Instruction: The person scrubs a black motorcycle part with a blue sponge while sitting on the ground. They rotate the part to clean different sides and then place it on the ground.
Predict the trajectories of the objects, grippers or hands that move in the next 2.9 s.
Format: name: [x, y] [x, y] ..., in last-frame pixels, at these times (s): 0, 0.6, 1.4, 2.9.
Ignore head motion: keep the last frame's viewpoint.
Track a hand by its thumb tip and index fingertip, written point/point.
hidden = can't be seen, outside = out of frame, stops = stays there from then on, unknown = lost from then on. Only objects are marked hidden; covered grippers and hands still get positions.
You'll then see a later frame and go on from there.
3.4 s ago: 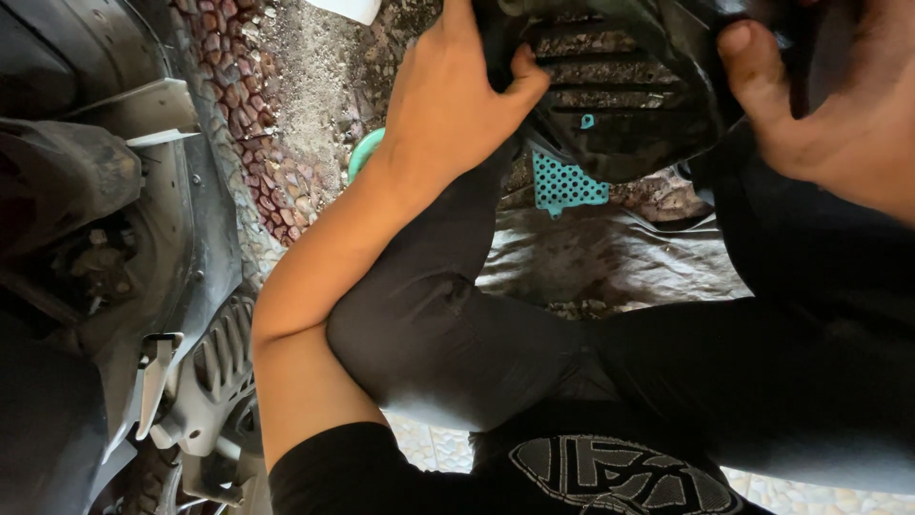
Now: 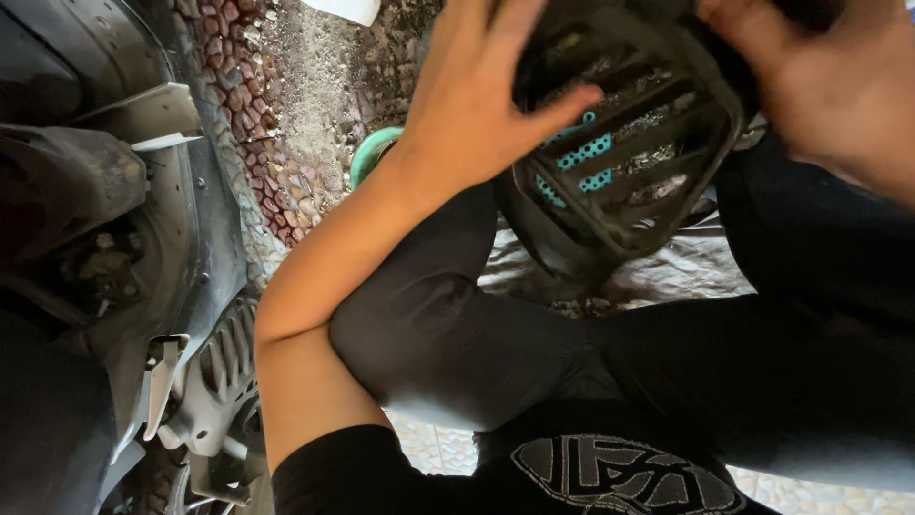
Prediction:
black slatted motorcycle radiator cover: [626, 143] [621, 177] [616, 149] [680, 208]
left hand: [582, 90]/outside [598, 124]/[595, 24] [603, 134]/[564, 58] [593, 105]/[561, 60]
right hand: [712, 12]/[712, 16] [655, 57]/[700, 47] [636, 89]/[675, 63] [670, 48]/[664, 54]

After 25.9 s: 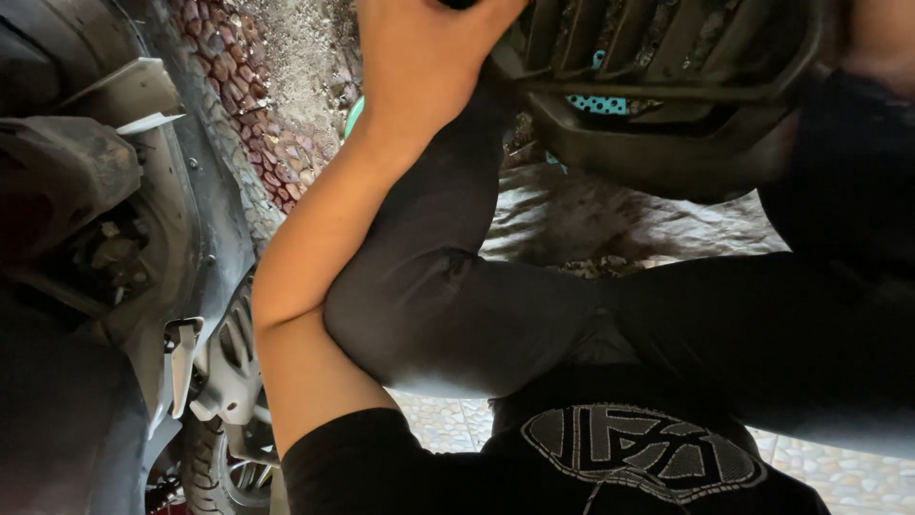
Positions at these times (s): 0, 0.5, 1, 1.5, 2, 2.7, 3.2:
black slatted motorcycle radiator cover: hidden hidden [642, 57] [639, 35] [636, 27] [643, 193] [612, 176]

